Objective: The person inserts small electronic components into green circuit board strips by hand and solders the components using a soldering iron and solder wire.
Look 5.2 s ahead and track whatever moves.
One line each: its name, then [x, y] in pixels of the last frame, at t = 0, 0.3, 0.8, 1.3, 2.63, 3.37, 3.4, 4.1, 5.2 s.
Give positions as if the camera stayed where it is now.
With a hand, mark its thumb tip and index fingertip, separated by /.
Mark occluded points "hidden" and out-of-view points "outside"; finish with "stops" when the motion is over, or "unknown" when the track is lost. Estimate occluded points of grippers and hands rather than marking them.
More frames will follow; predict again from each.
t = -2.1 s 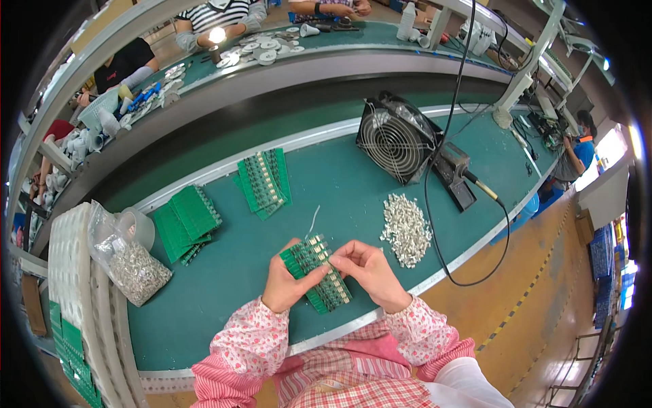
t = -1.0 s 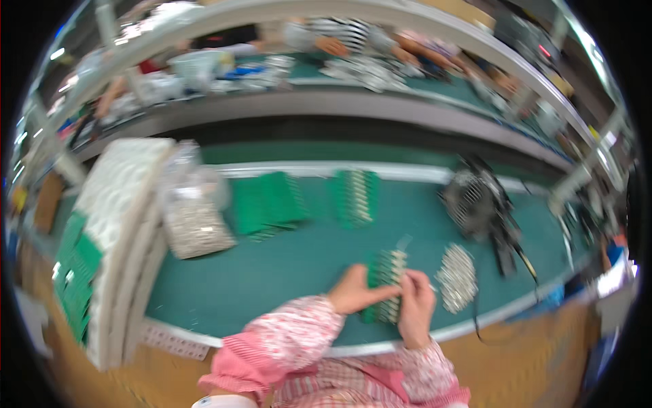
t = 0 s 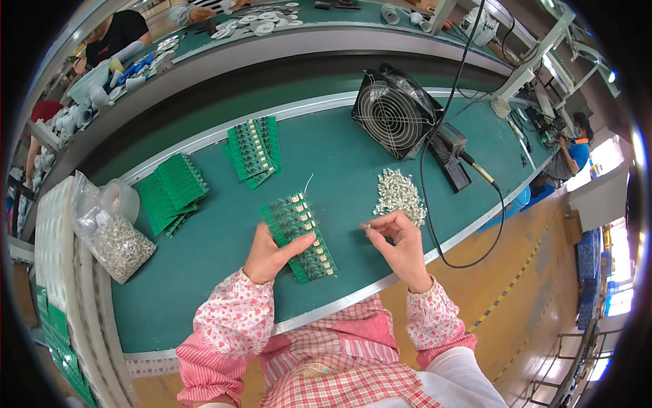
green circuit board strip: [300, 239] [298, 239] [298, 238] [298, 237] [302, 234] [295, 225] stops
solder wire: [306, 190] [303, 190] [303, 188] [300, 187] [295, 182] [285, 176] [285, 175] [287, 179] [291, 178]
small silver connector: [364, 226] [351, 225] [347, 227] [331, 228] hidden hidden hidden hidden hidden
small silver connector: hidden hidden hidden hidden hidden [335, 215] [334, 216] [315, 226] hidden
left hand: [311, 238]/[308, 224] [309, 240]/[305, 225] [309, 238]/[307, 224] [308, 233]/[306, 223] [314, 238]/[305, 215] [308, 229]/[301, 213] [307, 227]/[300, 212] [308, 230]/[299, 215] [312, 233]/[305, 220]
right hand: [369, 233]/[372, 223] [361, 225]/[348, 219] [359, 226]/[341, 218] [347, 223]/[339, 220] [338, 224]/[343, 213] [345, 217]/[340, 210] [342, 217]/[337, 210] [320, 226]/[320, 224] [376, 213]/[380, 203]

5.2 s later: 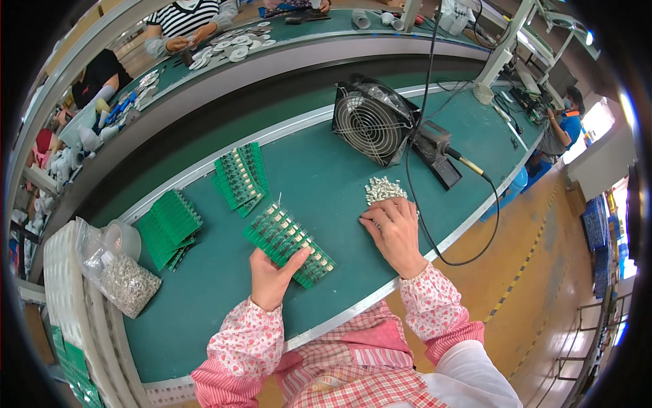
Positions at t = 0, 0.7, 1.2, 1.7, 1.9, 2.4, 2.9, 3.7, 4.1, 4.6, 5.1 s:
green circuit board strip: [289, 245] [287, 244] [285, 243] [286, 243] [280, 243] [278, 241] [277, 240] [280, 240] [283, 241] [288, 242] [275, 236]
solder wire: [279, 201] [277, 201] [273, 201] [278, 200] [272, 203] [271, 202] [270, 201] [284, 205] [291, 206] [296, 203] [277, 197]
small silver connector: [361, 217] [327, 228] [310, 241] [314, 246] hidden hidden hidden hidden hidden hidden hidden
small silver connector: hidden hidden hidden hidden hidden [311, 200] [306, 203] [314, 245] [316, 253] [318, 255] hidden
right hand: [368, 222]/[370, 212] [333, 234]/[333, 228] [316, 243]/[314, 240] [317, 244]/[319, 242] [332, 236]/[338, 227] [362, 228]/[361, 219] [312, 209]/[313, 198] [320, 247]/[316, 241] [322, 252]/[323, 250] [323, 256]/[327, 253] [348, 195]/[354, 183]

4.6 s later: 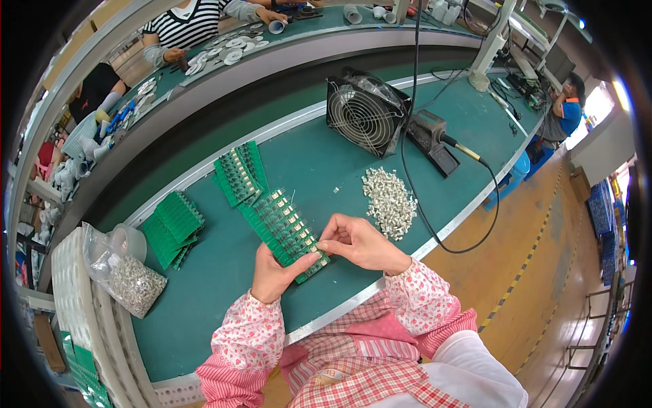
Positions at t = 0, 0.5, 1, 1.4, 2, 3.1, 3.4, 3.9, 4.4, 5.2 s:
green circuit board strip: [286, 236] [273, 230] [272, 229] [269, 229] [266, 230] [268, 228] [268, 229] [268, 229] [270, 229] [323, 254]
solder wire: [292, 197] [273, 192] [272, 194] [266, 194] [265, 194] [267, 193] [266, 195] [266, 195] [273, 197] [258, 229]
small silver connector: [336, 190] [336, 190] [333, 198] [322, 221] [306, 234] hidden hidden hidden hidden hidden
small silver connector: hidden hidden hidden hidden [353, 219] [344, 215] [328, 229] [319, 237] [314, 240] hidden
left hand: [313, 253]/[306, 240] [299, 242]/[291, 228] [298, 241]/[290, 228] [295, 238]/[287, 227] [294, 237]/[288, 229] [295, 239]/[286, 227] [296, 240]/[286, 227] [296, 240]/[287, 228] [300, 241]/[292, 230] [293, 272]/[278, 239]
right hand: [321, 248]/[325, 245] [344, 187]/[350, 175] [337, 203]/[334, 196] [329, 219]/[329, 216] [311, 233]/[311, 236] [353, 217]/[355, 217] [334, 231]/[332, 227] [326, 236]/[325, 236] [319, 241]/[323, 237] [368, 258]/[368, 249]

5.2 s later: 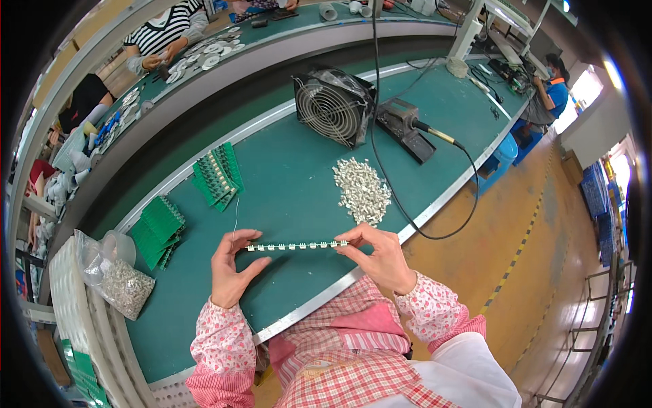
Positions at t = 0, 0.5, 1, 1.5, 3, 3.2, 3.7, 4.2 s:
green circuit board strip: [297, 246] [294, 269] stops
soldering iron: [425, 128] [425, 128] [425, 128] [447, 226] [399, 288] [397, 286] [397, 282] [352, 266]
solder wire: [235, 224] [308, 255] [310, 263] [310, 281] [313, 289] [313, 289] [313, 290] [312, 284]
left hand: [271, 264]/[254, 234] [319, 272]/[307, 256] [321, 274]/[308, 265] [321, 283]/[311, 272] [322, 288]/[313, 277] [322, 288]/[313, 278] [322, 288]/[313, 278] [321, 283]/[312, 272]
right hand: [343, 248]/[342, 239] [334, 272]/[335, 260] [447, 134]/[435, 135] [432, 222]/[443, 214] [381, 290]/[390, 281] [378, 287]/[386, 279] [383, 282]/[388, 275] [343, 281]/[340, 255]

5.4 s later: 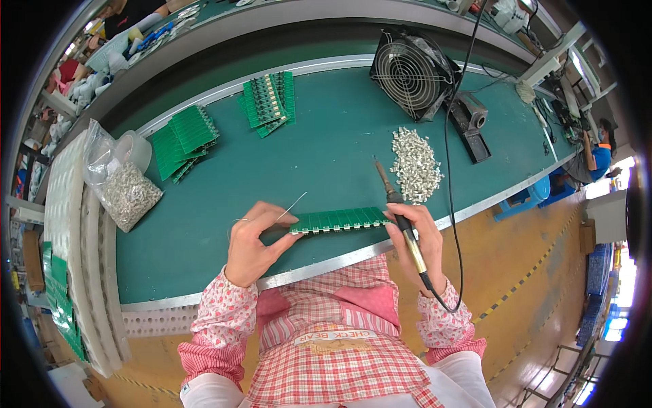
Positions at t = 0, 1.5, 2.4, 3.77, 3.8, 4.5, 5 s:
green circuit board strip: [340, 220] [345, 234] [353, 229] [347, 233] stops
soldering iron: [402, 222] [401, 232] [446, 260] [448, 267] [449, 266] [440, 267] [446, 271]
solder wire: [277, 218] [308, 266] [340, 250] [352, 257] [351, 257] [348, 255] [345, 254]
left hand: [295, 235]/[293, 222] [310, 271]/[310, 261] [349, 250]/[343, 256] [371, 255]/[364, 259] [371, 255]/[363, 259] [368, 256]/[361, 260] [364, 257]/[357, 261]
right hand: [391, 226]/[394, 206] [389, 237]/[394, 218] [432, 254]/[440, 249] [438, 259]/[445, 253] [440, 258]/[447, 252] [428, 261]/[435, 255] [435, 265]/[444, 258]

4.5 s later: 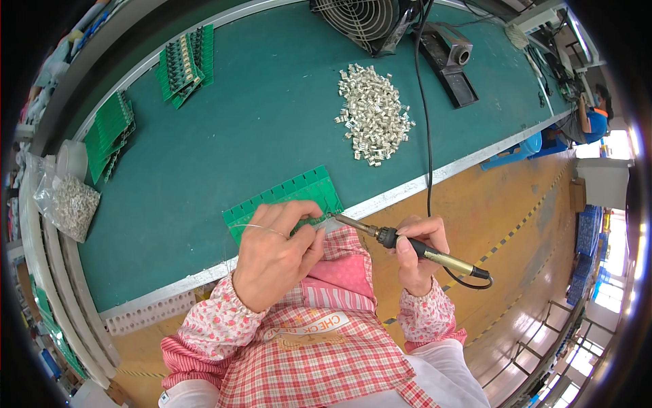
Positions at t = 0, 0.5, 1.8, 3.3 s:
soldering iron: [412, 246] [419, 252] [408, 255] [387, 259]
solder wire: [288, 237] [285, 236] [266, 249] [264, 247]
left hand: [315, 235]/[304, 242] [311, 236]/[299, 244] [292, 244]/[278, 253] [289, 249]/[280, 253]
right hand: [396, 238]/[406, 229] [404, 245]/[417, 235] [392, 247]/[404, 238] [367, 252]/[378, 243]

